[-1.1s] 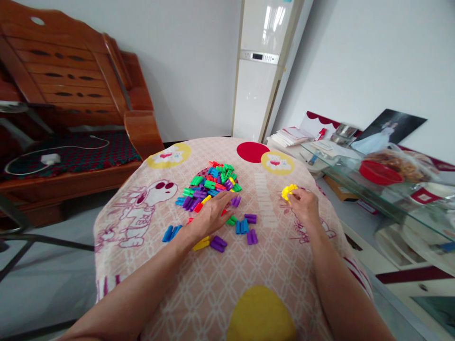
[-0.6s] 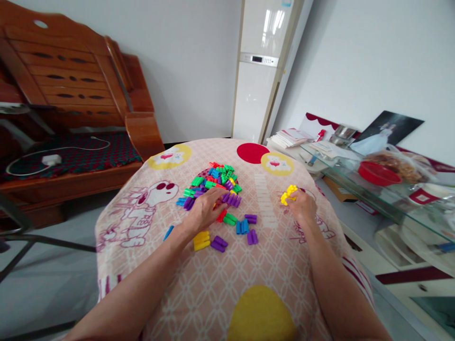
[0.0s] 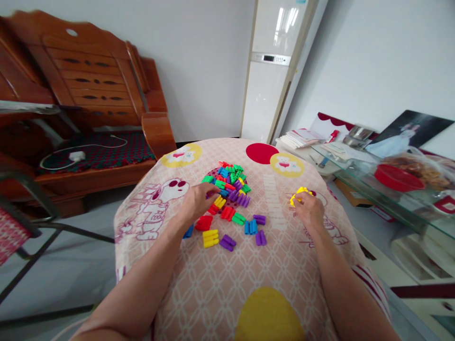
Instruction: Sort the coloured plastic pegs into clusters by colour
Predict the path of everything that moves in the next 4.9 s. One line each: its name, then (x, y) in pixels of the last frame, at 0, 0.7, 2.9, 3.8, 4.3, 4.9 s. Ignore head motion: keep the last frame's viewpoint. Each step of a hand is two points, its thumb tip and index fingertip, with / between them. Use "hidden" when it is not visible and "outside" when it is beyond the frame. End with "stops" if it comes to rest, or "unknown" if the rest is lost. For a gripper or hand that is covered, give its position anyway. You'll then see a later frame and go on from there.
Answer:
yellow plastic peg: (220, 202) (249, 211) hidden hidden hidden hidden
yellow plastic peg: hidden (247, 189) (244, 182) (294, 186) hidden hidden
left hand: (216, 196)/(219, 194) (252, 214)/(251, 212) (240, 195)/(245, 196) (291, 185)/(291, 183) (288, 180)/(288, 181) (250, 181)/(252, 179)
right hand: (295, 199)/(294, 198) (255, 214)/(251, 211) (315, 194)/(311, 192) stops

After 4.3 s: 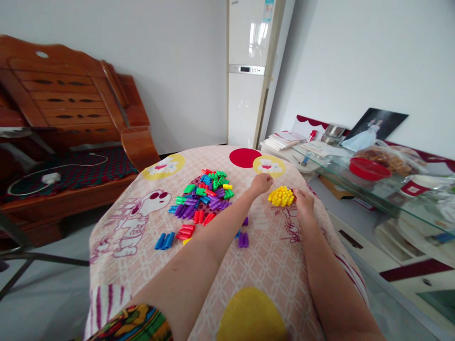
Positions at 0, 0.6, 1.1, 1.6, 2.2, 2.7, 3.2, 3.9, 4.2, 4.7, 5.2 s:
yellow plastic peg: (227, 187) (233, 184) (273, 182) hidden hidden hidden hidden hidden hidden hidden hidden
yellow plastic peg: (186, 242) (186, 242) (186, 242) (187, 246) (188, 253) (233, 197) (272, 192) hidden hidden hidden hidden
left hand: (269, 181)/(270, 182) (233, 185)/(235, 184) (270, 184)/(272, 181) (259, 182)/(263, 182) (196, 240)/(203, 238) (234, 192)/(236, 191) (270, 185)/(269, 185) (263, 186)/(266, 184) (228, 183)/(232, 179) (229, 203)/(234, 197) (203, 194)/(213, 192)
right hand: (294, 190)/(290, 190) (293, 190)/(290, 190) (294, 190)/(290, 190) (294, 190)/(290, 191) (294, 190)/(291, 189) (295, 190)/(291, 189) (294, 190)/(291, 190) (295, 190)/(290, 191) (295, 189)/(291, 187) (248, 206)/(244, 204) (241, 216)/(238, 213)

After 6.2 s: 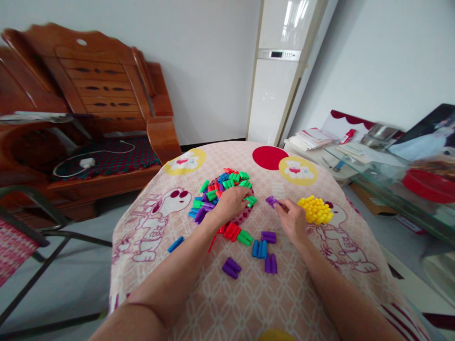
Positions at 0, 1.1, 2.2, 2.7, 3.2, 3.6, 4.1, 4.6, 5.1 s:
purple plastic peg: hidden hidden hidden hidden hidden (237, 201) (266, 183) (271, 194) (271, 194)
left hand: (245, 200)/(250, 197) (270, 210)/(270, 198) (265, 211)/(274, 199) (269, 210)/(276, 197) (224, 206)/(222, 207) (235, 209)/(238, 206) (267, 186)/(266, 185) (268, 190)/(267, 184) (224, 178)/(225, 172)
right hand: (275, 204)/(275, 205) (276, 205)/(277, 207) (271, 212)/(268, 214) (273, 210)/(269, 211) (274, 211)/(270, 212) (275, 210)/(271, 212) (281, 206)/(278, 209) stops

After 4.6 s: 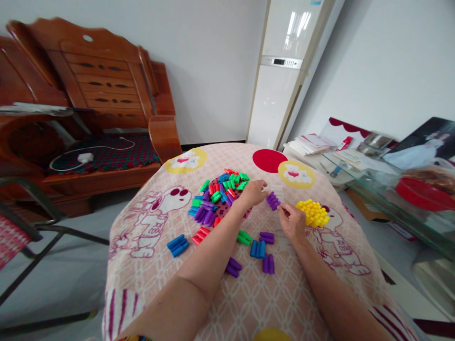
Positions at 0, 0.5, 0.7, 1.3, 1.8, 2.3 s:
purple plastic peg: hidden hidden hidden hidden (219, 184) (244, 172)
left hand: (267, 192)/(267, 187) (224, 178)/(226, 173) (226, 183)/(228, 176) (220, 172)/(222, 167) (221, 192)/(222, 189) (246, 175)/(246, 173)

